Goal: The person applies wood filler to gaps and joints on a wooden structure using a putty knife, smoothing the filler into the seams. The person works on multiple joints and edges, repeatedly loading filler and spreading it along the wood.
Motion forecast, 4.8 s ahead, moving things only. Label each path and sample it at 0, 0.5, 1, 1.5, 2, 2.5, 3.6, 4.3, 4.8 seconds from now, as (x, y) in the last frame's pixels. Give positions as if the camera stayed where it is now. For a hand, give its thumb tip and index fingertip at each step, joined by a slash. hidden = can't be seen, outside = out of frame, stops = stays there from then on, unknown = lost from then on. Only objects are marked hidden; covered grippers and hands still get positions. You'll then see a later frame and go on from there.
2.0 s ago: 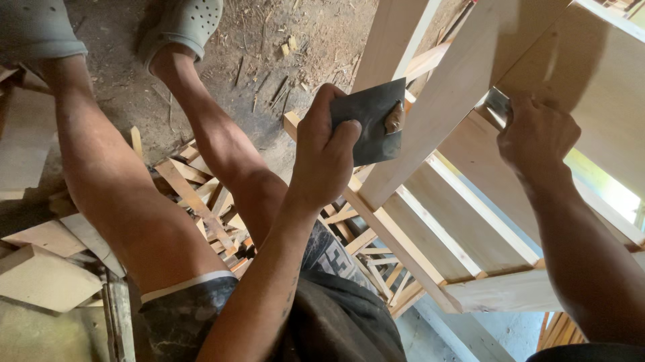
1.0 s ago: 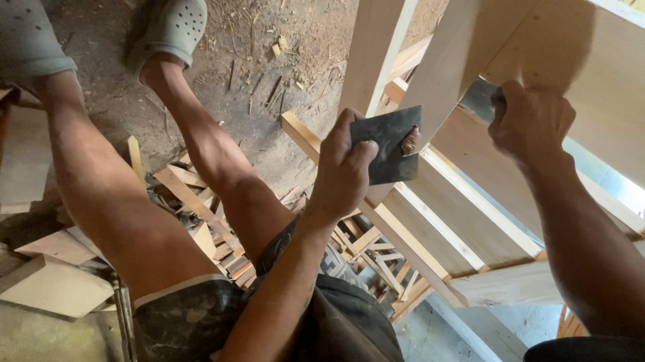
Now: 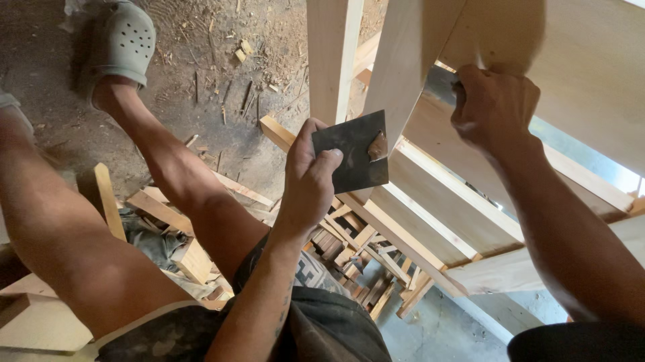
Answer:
dark metal scraper plate with a blob of filler: (352, 153) (347, 153) (347, 155) (302, 164) outside outside outside outside (509, 352)
plain dark metal scraper blade: (447, 87) (441, 89) (438, 86) (424, 125) (523, 343) outside outside outside outside
left hand: (336, 153)/(338, 147) (332, 155)/(331, 149) (329, 155)/(330, 147) (277, 168)/(274, 135) outside/(470, 361) outside outside/(544, 357) outside/(558, 361) (533, 355)/(547, 340)
right hand: (460, 92)/(463, 94) (461, 93)/(455, 102) (455, 88)/(455, 103) (432, 133)/(436, 118) outside/(532, 312) outside outside outside outside

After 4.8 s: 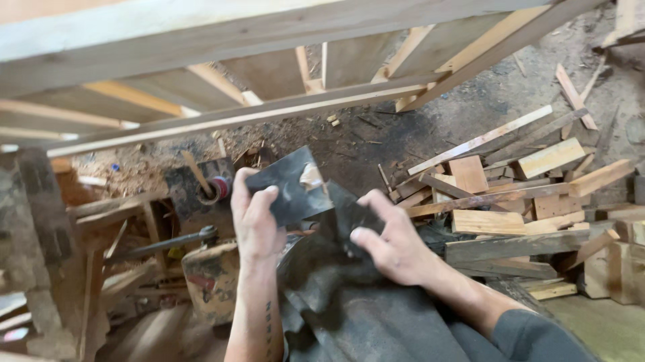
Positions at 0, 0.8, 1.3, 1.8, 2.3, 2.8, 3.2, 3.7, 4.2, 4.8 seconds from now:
dark metal scraper plate with a blob of filler: (290, 187) (262, 191) (257, 200) (251, 206) (250, 204) (264, 207) (284, 200) (281, 212) (245, 255) (201, 271)
plain dark metal scraper blade: (350, 217) (359, 176) (518, 29) (521, 12) (519, 4) outside (536, 10) (538, 25) (376, 164) (285, 222)
left hand: (272, 187)/(263, 175) (242, 197)/(235, 182) (237, 203)/(236, 183) (232, 209)/(228, 187) (232, 208)/(227, 188) (246, 207)/(243, 191) (267, 203)/(261, 189) (263, 214)/(255, 196) (229, 260)/(223, 244) (192, 279)/(185, 269)
right hand: (358, 234)/(355, 219) (369, 186)/(362, 161) (538, 38)/(527, 24) (523, 18)/outside (533, 10)/outside (542, 2)/outside unknown

